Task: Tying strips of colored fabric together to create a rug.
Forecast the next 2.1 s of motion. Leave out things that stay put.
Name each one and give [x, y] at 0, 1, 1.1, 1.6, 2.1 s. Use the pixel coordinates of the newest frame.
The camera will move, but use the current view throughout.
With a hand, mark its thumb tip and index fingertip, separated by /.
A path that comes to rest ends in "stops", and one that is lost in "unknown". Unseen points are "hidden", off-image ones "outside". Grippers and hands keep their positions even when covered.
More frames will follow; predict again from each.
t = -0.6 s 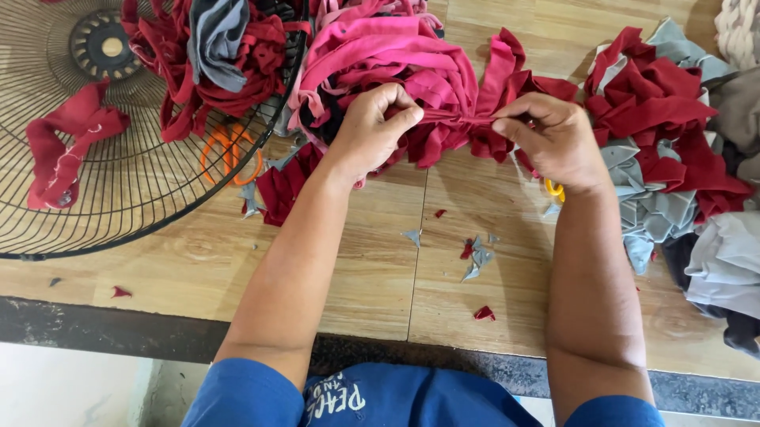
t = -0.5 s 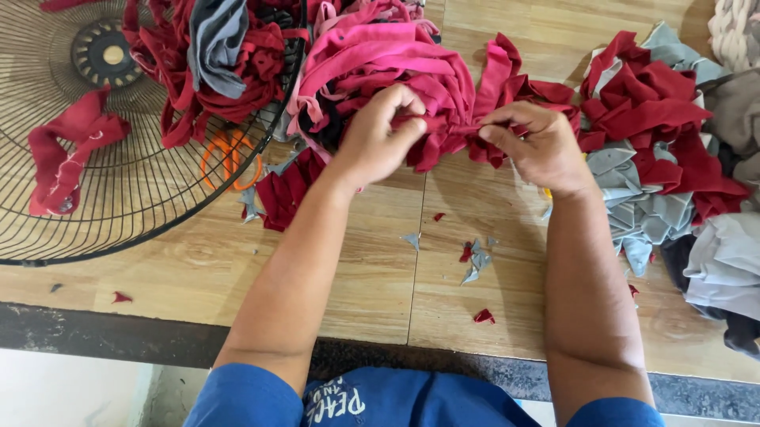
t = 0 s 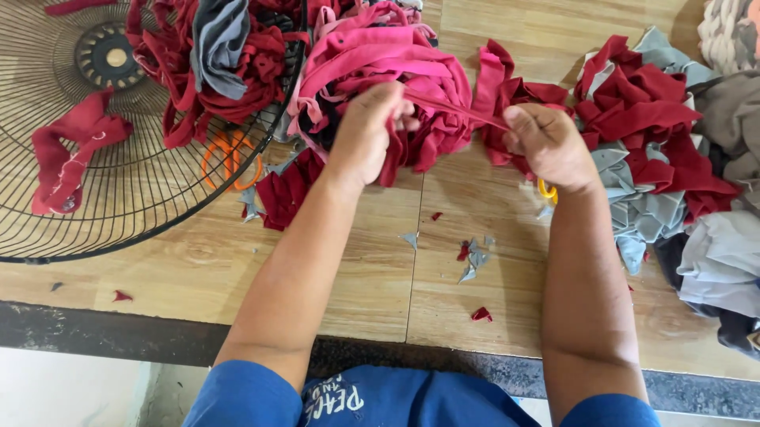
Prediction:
dark red knotted fabric strip: [457, 111] [422, 135] [458, 118] [543, 127] [501, 150]
left hand: [396, 89]/[404, 107] [355, 67]/[365, 63] [355, 79]/[368, 75] [455, 147]/[452, 100] [511, 167]/[504, 155]
right hand: [509, 113]/[517, 145] [488, 127]/[489, 141] [557, 95]/[561, 117] [706, 88]/[658, 92] [510, 94]/[524, 144]

